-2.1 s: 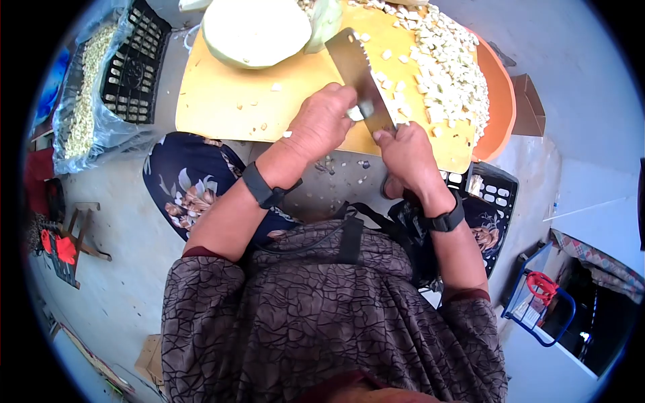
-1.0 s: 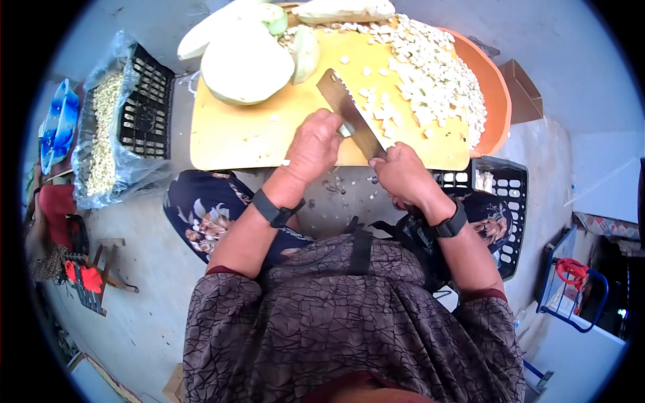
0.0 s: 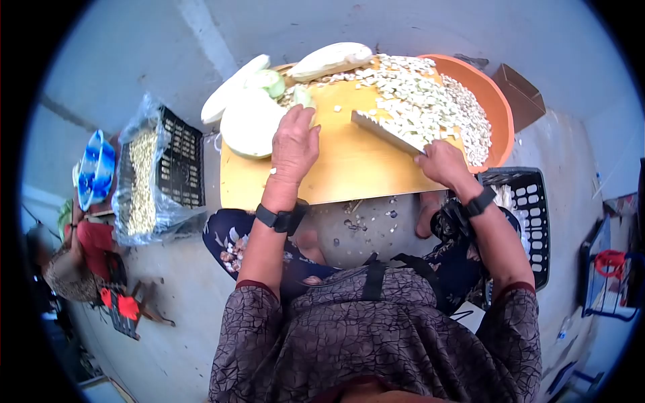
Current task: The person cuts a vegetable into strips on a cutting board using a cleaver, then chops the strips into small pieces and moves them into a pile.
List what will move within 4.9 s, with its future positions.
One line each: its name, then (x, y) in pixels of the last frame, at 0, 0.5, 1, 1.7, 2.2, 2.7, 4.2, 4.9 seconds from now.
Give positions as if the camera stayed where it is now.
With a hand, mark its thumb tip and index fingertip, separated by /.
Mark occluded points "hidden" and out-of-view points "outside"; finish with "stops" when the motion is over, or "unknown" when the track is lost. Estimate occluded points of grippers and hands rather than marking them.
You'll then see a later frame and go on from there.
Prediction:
steel cleaver: (387, 134) (386, 129) (393, 123) (390, 126) (382, 136) (412, 142) (389, 121) (445, 107)
peeled pale green vegetable wedge: (301, 99) (320, 112) (337, 125) (347, 139) (348, 141) (343, 139) (354, 151) (354, 153)
pile of diced vegetable: (413, 106) (421, 105) (421, 105) (421, 105) (421, 105) (415, 101) (418, 81) (420, 79)
left hand: (314, 127)/(311, 111) (311, 105)/(308, 89) (334, 118)/(325, 108) (342, 152)/(350, 132) (347, 159)/(353, 140) (344, 164)/(345, 134) (354, 183)/(350, 135) (359, 177)/(351, 137)
right hand: (416, 160)/(428, 161) (406, 160)/(416, 162) (410, 157)/(418, 163) (405, 161)/(415, 164) (401, 168)/(412, 171) (439, 166)/(447, 163) (413, 146)/(423, 154) (454, 132)/(460, 145)

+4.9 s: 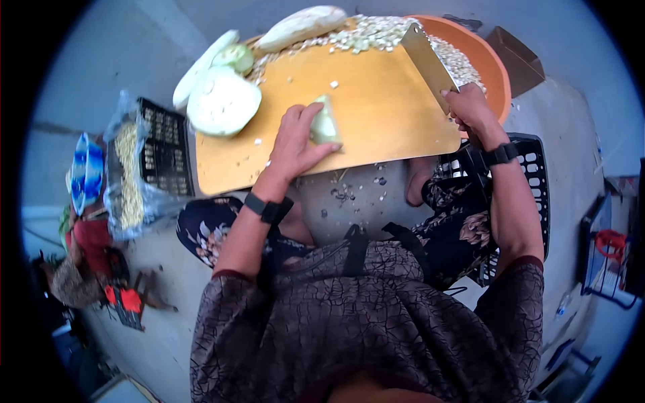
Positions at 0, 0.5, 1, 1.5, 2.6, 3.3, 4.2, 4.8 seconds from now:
steel cleaver: (429, 66) (387, 83) (382, 83) (378, 94) (357, 96) (392, 94) (369, 113) (385, 89)
peeled pale green vegetable wedge: (324, 122) (333, 129) (334, 126) (334, 129) hidden (335, 127) stops
left hand: (333, 146)/(320, 104) (337, 151)/(340, 114) (343, 140)/(333, 112) (338, 139)/(331, 112) (380, 133)/(393, 112) (374, 71)/(366, 62) (318, 103)/(320, 80) (326, 147)/(332, 133)
right hand: (440, 93)/(449, 107) (406, 108)/(421, 126) (401, 109)/(419, 131) (399, 123)/(409, 126) (411, 126)/(413, 121) (429, 120)/(430, 117) (402, 138)/(414, 143) (406, 123)/(415, 138)

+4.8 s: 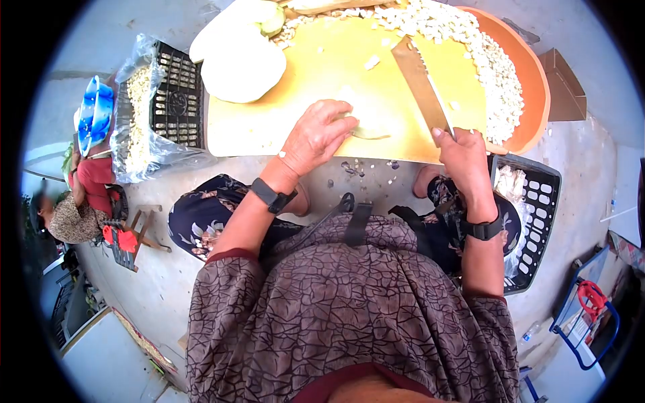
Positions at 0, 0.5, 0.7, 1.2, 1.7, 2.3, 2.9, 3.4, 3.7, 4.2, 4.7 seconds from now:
steel cleaver: (422, 87) (399, 98) (399, 98) (384, 119) (377, 129) (381, 135) (377, 125) (372, 116) (372, 114) (383, 125) (377, 118)
left hand: (345, 135)/(355, 123) (365, 127)/(374, 116) (363, 128)/(374, 116) (364, 125)/(371, 114) (363, 139)/(367, 130) (363, 133)/(369, 127) (366, 129)/(369, 121) stops
right hand: (435, 130)/(439, 145) (417, 137)/(427, 151) (419, 142)/(427, 151) (415, 169)/(425, 172) (418, 183)/(423, 162) (422, 185)/(425, 173) (419, 175)/(421, 173) (411, 166)/(416, 172) (402, 162)/(413, 164) (419, 177)/(419, 178) (410, 171)/(413, 178)

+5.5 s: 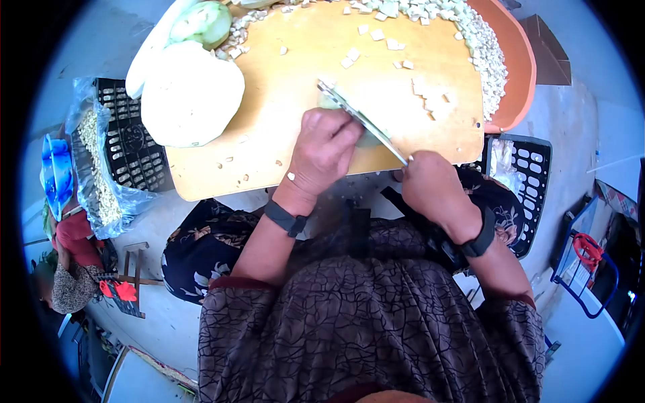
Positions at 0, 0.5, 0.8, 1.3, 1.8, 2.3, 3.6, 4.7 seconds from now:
steel cleaver: (362, 120) (355, 106) (341, 83) (356, 88) (367, 86) (365, 83) (352, 135) (358, 116)
peeled pale green vegetable wedge: (353, 118) (350, 114) (349, 114) (349, 114) (348, 113) (347, 115) (351, 111) (340, 111)
left hand: (348, 135)/(359, 125) (344, 129)/(354, 120) (345, 132)/(357, 122) (343, 131)/(352, 120) (344, 130)/(351, 120) (345, 131)/(352, 120) (338, 144)/(349, 129) (342, 133)/(350, 119)
right hand: (410, 176)/(410, 179) (405, 160)/(403, 160) (390, 136)/(391, 138) (391, 139)/(401, 142) (399, 139)/(396, 122) (403, 150)/(399, 135) (419, 188)/(418, 179) (412, 177)/(414, 181)

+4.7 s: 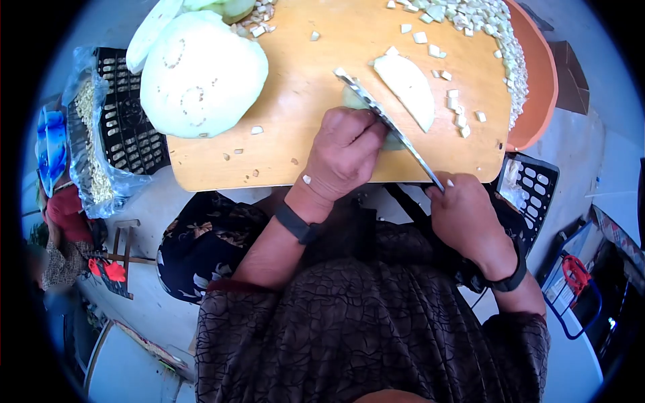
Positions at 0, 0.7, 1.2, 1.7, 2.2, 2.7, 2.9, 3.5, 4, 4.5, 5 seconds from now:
steel cleaver: (388, 123) (373, 113) (362, 101) (389, 88) (396, 99) (385, 103) (381, 106) (393, 129) (394, 129) (384, 123) (392, 130)
peeled pale green vegetable wedge: (373, 116) (381, 123) (381, 122) (384, 131) (382, 129) (381, 127) (380, 129) (380, 133) stops
right hand: (436, 197)/(436, 201) (424, 183)/(421, 180) (410, 166)/(409, 162) (418, 157)/(422, 163) (428, 171)/(431, 171) (427, 180)/(423, 162) (424, 186)/(422, 173) (430, 196)/(435, 192) (435, 196)/(428, 191) (426, 192)/(430, 198) (437, 201)/(440, 207)

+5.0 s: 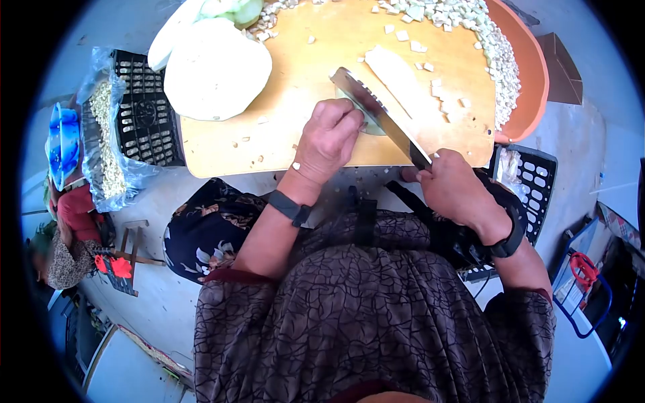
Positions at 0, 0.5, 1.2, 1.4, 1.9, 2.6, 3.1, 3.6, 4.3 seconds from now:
steel cleaver: (379, 115) (354, 100) (366, 93) (365, 91) (365, 96) (372, 113) (368, 112) (363, 108) (345, 95)
right hand: (425, 177)/(429, 184) (398, 158)/(397, 157) (399, 150)/(404, 150) (399, 150)/(402, 149) (408, 160)/(407, 158) (413, 171)/(415, 171) (412, 169)/(419, 175) (413, 165)/(415, 171) (393, 154)/(389, 153)

